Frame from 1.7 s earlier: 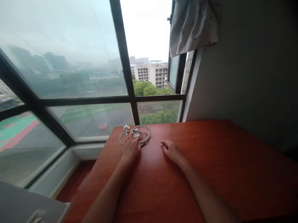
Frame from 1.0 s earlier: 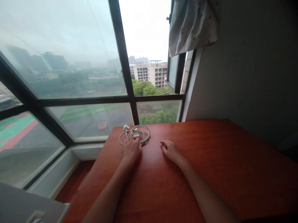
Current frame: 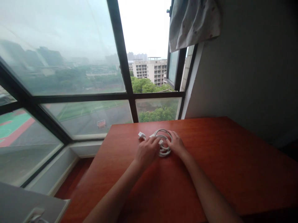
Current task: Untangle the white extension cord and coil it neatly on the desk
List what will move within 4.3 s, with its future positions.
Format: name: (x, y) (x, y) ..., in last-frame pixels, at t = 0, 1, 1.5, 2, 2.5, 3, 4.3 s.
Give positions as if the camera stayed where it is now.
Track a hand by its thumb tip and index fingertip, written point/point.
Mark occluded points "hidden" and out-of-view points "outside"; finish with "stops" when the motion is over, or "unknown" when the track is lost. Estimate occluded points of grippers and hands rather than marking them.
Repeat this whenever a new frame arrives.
left hand: (159, 146)/(162, 141) (155, 146)/(151, 144) (156, 145)/(152, 143) (154, 145)/(153, 140) (155, 145)/(154, 139) (153, 145)/(154, 139) (148, 146)/(150, 145)
right hand: (168, 139)/(167, 131) (168, 140)/(169, 132) (168, 140)/(168, 134) (167, 139)/(167, 139) (167, 139)/(167, 139) (167, 139)/(166, 139) (158, 149)/(161, 151)

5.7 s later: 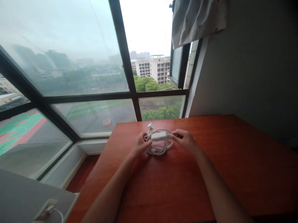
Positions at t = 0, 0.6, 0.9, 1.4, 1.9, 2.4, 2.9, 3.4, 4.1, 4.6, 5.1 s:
left hand: (150, 141)/(149, 137) (150, 141)/(150, 137) (150, 141)/(149, 138) (151, 140)/(150, 137) (152, 143)/(150, 136) (151, 148)/(151, 137) (150, 145)/(153, 135) (153, 141)/(153, 136) (152, 143)/(154, 142) (151, 137)/(152, 137) (155, 137)/(153, 130)
right hand: (171, 137)/(171, 136) (177, 137)/(176, 137) (178, 134)/(177, 133) (180, 129)/(178, 130) (181, 129)/(180, 130) (183, 129)/(183, 132) (188, 133)/(189, 136) (154, 149)/(152, 143) (158, 147)/(154, 144) (158, 149)/(155, 150) (159, 143)/(158, 144)

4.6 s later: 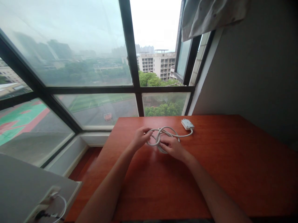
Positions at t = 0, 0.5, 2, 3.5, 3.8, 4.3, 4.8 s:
left hand: (154, 132)/(154, 133) (158, 133)/(156, 125) (151, 133)/(152, 120) (151, 132)/(150, 128) (153, 132)/(152, 129) (154, 135)/(153, 136) (159, 141)/(155, 142)
right hand: (160, 145)/(157, 145) (161, 138)/(160, 139) (164, 134)/(159, 131) (169, 139)/(163, 135) (175, 132)/(173, 126) (174, 134)/(175, 130) (172, 133)/(171, 132)

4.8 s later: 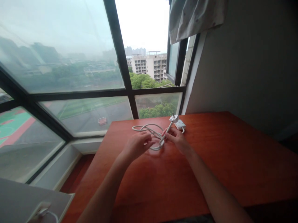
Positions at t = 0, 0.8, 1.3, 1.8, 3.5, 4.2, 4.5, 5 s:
white extension cord: (156, 134) (157, 135) (158, 135) (156, 135) (157, 138) (155, 140) stops
left hand: (154, 143)/(149, 144) (157, 144)/(161, 142) (156, 141)/(158, 139) (152, 139)/(156, 135) (151, 166)/(152, 161) (139, 142)/(137, 142) (139, 143)/(139, 142) (141, 141)/(141, 141)
right hand: (166, 134)/(165, 134) (161, 136)/(161, 135) (160, 139)/(155, 137) (156, 142)/(153, 134) (190, 136)/(185, 137) (158, 144)/(156, 142) (158, 147)/(155, 143) (178, 131)/(176, 128)

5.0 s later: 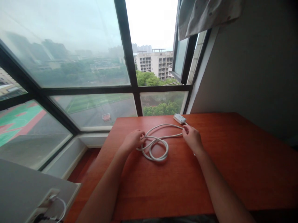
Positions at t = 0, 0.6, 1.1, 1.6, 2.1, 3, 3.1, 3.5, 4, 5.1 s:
left hand: (145, 138)/(145, 138) (153, 147)/(152, 148) (156, 144)/(150, 148) (153, 145)/(148, 148) (151, 144)/(147, 146) (138, 141)/(135, 144) (131, 141)/(131, 142) (133, 145)/(135, 141) (156, 149)/(151, 150) (148, 144)/(149, 145)
right hand: (183, 130)/(181, 127) (185, 128)/(185, 126) (186, 128)/(184, 121) (185, 130)/(181, 127) (182, 134)/(181, 133) (166, 143)/(164, 145) (167, 142)/(164, 144) (165, 143)/(165, 144) (168, 140)/(166, 137) (169, 139)/(167, 135)

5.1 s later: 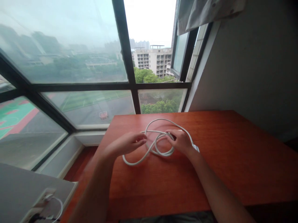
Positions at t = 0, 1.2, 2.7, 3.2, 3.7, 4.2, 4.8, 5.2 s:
white extension cord: (158, 139) (160, 136) (165, 137) (167, 136) (168, 136) (166, 139) stops
left hand: (146, 142)/(147, 143) (158, 135)/(158, 139) (157, 141)/(161, 145) (168, 150)/(172, 153) (169, 151)/(175, 152) (165, 172)/(164, 169) (166, 146)/(164, 146) (165, 149)/(164, 149)
right hand: (168, 137)/(165, 133) (170, 134)/(167, 130) (175, 132)/(175, 132) (177, 129)/(177, 129) (180, 126)/(180, 126) (178, 129)/(177, 128) (173, 131)/(171, 128) (178, 130)/(177, 128)

